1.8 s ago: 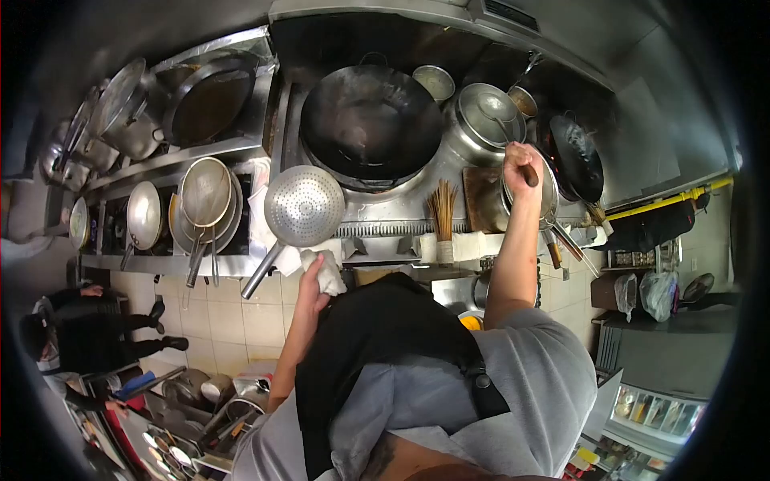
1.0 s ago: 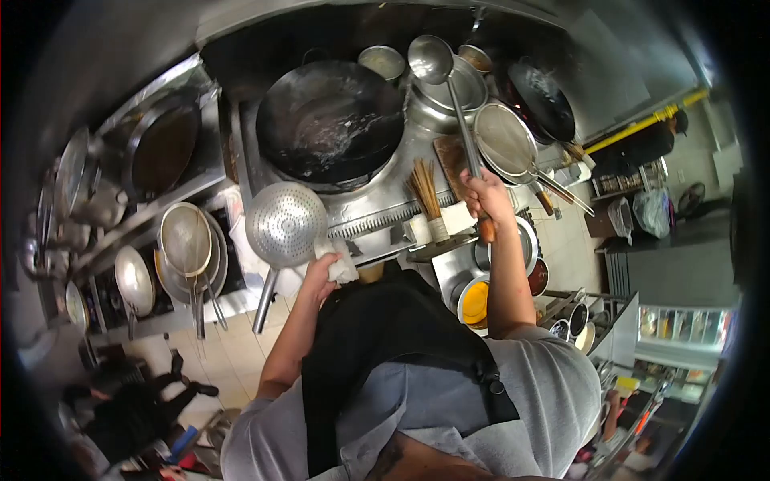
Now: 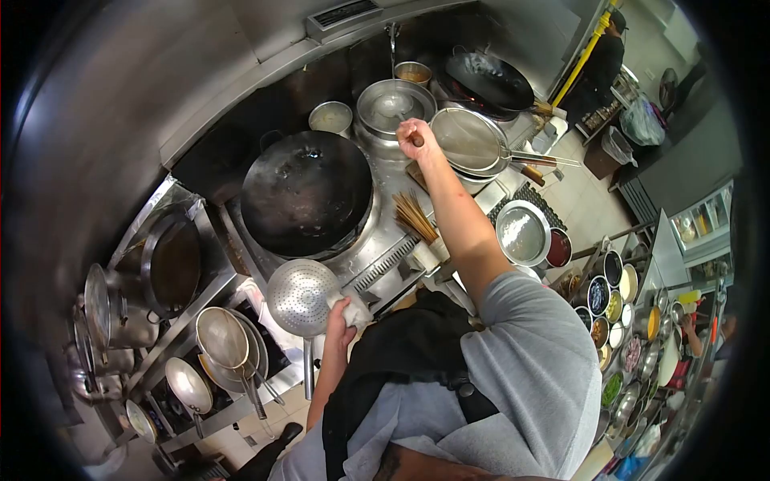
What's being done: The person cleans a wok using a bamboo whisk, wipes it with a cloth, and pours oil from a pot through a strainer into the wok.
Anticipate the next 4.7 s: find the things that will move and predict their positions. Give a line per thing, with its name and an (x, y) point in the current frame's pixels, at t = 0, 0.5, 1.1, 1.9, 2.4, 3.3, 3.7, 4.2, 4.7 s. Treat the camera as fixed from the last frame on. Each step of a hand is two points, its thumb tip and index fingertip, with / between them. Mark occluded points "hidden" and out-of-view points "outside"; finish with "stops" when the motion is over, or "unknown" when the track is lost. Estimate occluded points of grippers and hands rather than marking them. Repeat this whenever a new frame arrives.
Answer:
long steel ladle with wooden grip: (399, 118) (397, 153) (430, 196) (451, 219) (451, 219) (451, 219) (451, 219) hidden hidden
crumpled white cloth: (353, 308) (349, 257) (344, 264) (464, 312) (548, 384) (544, 424) (581, 425) (594, 424) (608, 416)
left hand: (347, 298)/(351, 294) (332, 244)/(347, 239) (336, 245)/(348, 248) (481, 320)/(477, 306) (533, 395)/(547, 373) (547, 413)/(550, 406) (584, 416)/(581, 410) (605, 419)/(600, 418) (608, 421)/(607, 416)
right hand: (405, 120)/(413, 124) (416, 176)/(428, 180) (449, 250)/(450, 239) (467, 314)/(460, 298) (545, 394)/(560, 387) (551, 430)/(558, 422) (586, 433)/(591, 422) (594, 428)/(600, 417) (601, 428)/(611, 417)

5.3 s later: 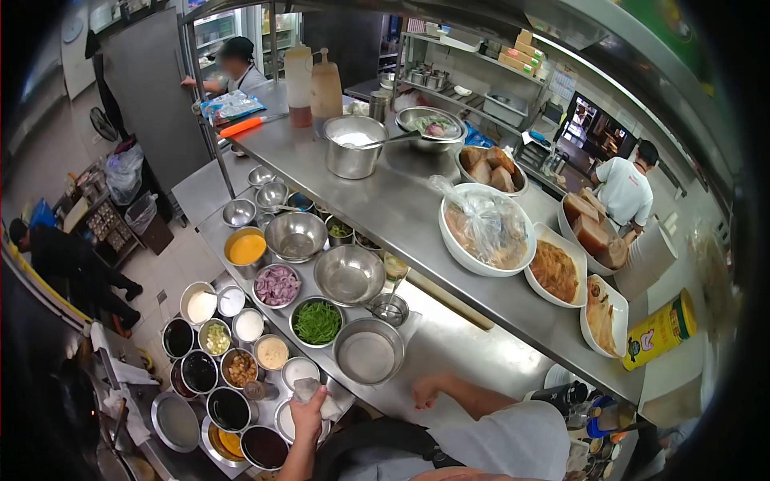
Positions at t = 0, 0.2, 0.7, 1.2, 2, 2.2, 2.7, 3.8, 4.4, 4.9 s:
crumpled white cloth: (315, 396) (322, 393) (321, 386) (325, 382) (325, 382) (325, 381) (325, 384) (324, 388) stops
left hand: (322, 388)/(319, 387) (331, 386)/(328, 385) (326, 379)/(321, 377) (328, 373)/(325, 374) (330, 373)/(326, 373) (330, 373)/(327, 373) (331, 376)/(326, 375) (330, 380)/(325, 379) stops
right hand: (418, 410)/(424, 409) (412, 406)/(425, 405) (405, 401)/(427, 401) stops

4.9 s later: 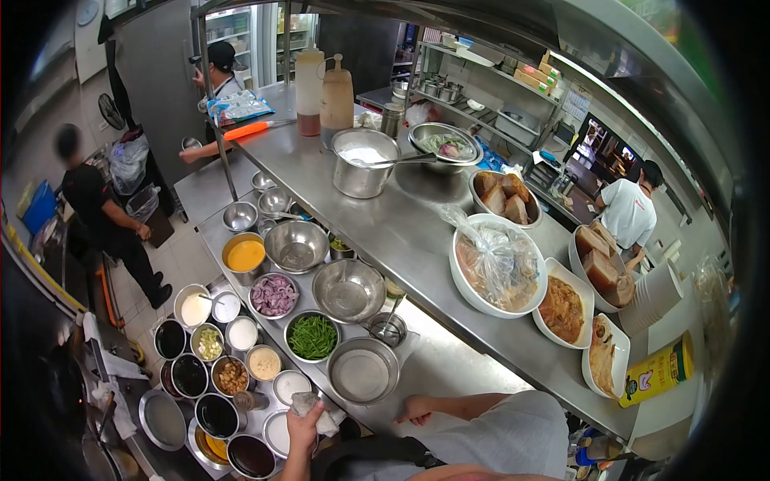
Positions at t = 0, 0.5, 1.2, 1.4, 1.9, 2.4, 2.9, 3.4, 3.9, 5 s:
crumpled white cloth: (314, 411) (312, 418) outside outside hidden hidden hidden hidden hidden hidden
left hand: (322, 404)/(317, 401) (315, 408)/(312, 405) outside/(240, 473) outside unknown
right hand: (393, 423)/(420, 423) (392, 421)/(419, 423) (389, 428)/(407, 430) (377, 454)/(390, 452) outside outside unknown

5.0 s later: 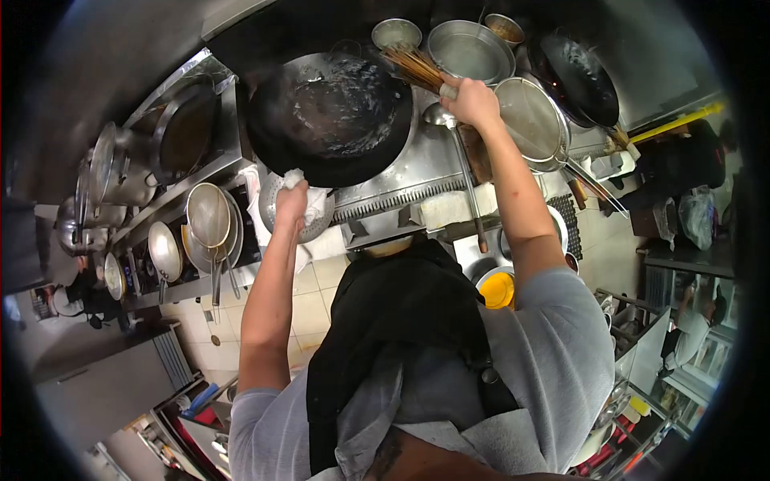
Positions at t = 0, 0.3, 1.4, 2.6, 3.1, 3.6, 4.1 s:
crumpled white cloth: (306, 197) (306, 192) (322, 209) (352, 177) (349, 176) (347, 175) (337, 254)
bamboo wok whisk: (420, 70) (401, 78) (374, 161) (314, 104) (360, 20) (398, 29) (441, 92)
large black wok with loop handles: (330, 118) (327, 115) (325, 121) (342, 102) (336, 103) (340, 101) (343, 104)
left hand: (305, 180)/(300, 189) (304, 175)/(294, 183) (323, 197)/(305, 198) (343, 163)/(348, 170) (342, 160)/(347, 171) (344, 160)/(350, 164) (335, 238)/(339, 238)
right hand: (447, 103)/(445, 79) (430, 103)/(428, 82) (412, 172)/(393, 157) (340, 124)/(339, 114) (372, 50)/(378, 49) (405, 42)/(408, 35) (448, 137)/(462, 110)

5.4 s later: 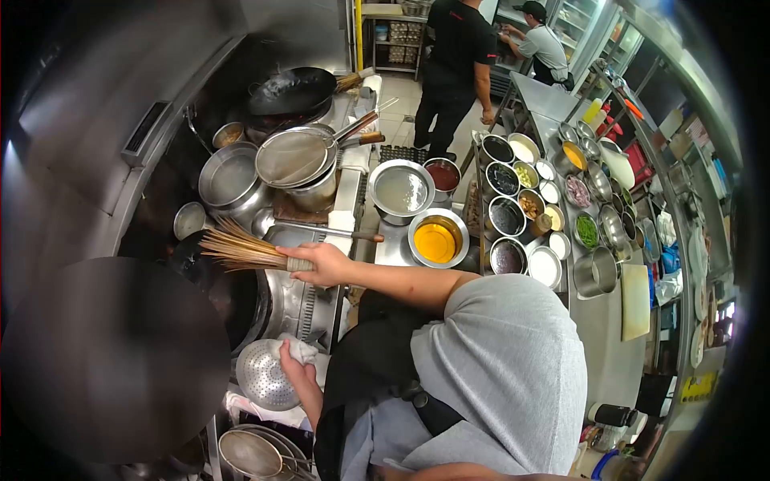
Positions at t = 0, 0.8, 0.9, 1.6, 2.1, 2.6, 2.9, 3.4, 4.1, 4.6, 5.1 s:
crumpled white cloth: (297, 351) (289, 326) (289, 325) (292, 351) (267, 315) (267, 316) (267, 316) (273, 314) (267, 313) stops
bamboo wok whisk: (253, 251) (187, 165) (169, 160) (224, 286) (142, 210) (204, 337) (173, 233) (143, 239) (220, 333) (218, 333) (194, 258)
left hand: (284, 341)/(289, 340) (269, 324)/(274, 318) (268, 326)/(273, 320) (272, 350)/(277, 343) (248, 314)/(261, 310) (250, 315)/(260, 315) (251, 314)/(263, 314) (257, 314)/(269, 317) (253, 313)/(262, 311) stops
right hand: (298, 278)/(280, 248) (219, 177)/(201, 154) (192, 171)/(177, 148) (233, 269)/(226, 268) (161, 225)/(152, 203) (230, 323)/(219, 321) (189, 229)/(186, 220) (154, 251)/(142, 232) (237, 317)/(219, 316) (238, 314)/(224, 315) (211, 250)/(205, 247)

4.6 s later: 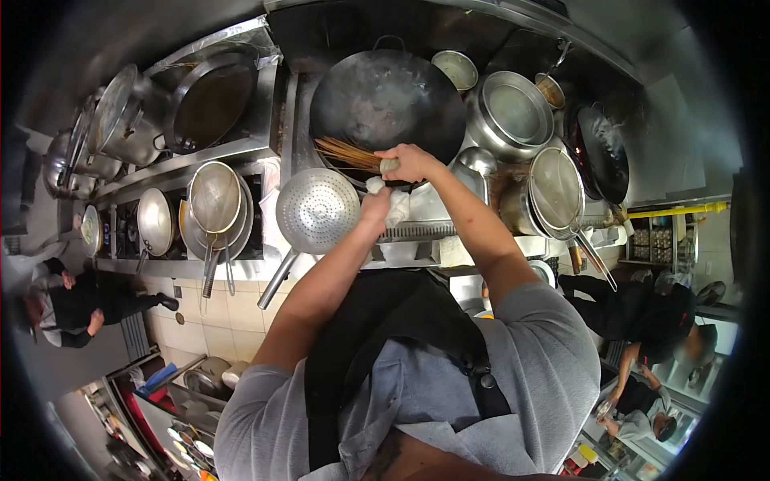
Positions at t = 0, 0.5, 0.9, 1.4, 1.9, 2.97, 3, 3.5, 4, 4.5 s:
bamboo wok whisk: (355, 155) (428, 97) (345, 126) (363, 163) (437, 35) (416, 54) (406, 76) (396, 94) (390, 101) (430, 77)
right hand: (387, 179)/(379, 157) (445, 118)/(445, 108) (365, 159)/(361, 140) (398, 186)/(385, 161) (442, 75)/(453, 53) (415, 94)/(425, 86) (409, 105)/(418, 101) (409, 115)/(416, 116) (401, 127)/(410, 118) (455, 117)/(460, 100)

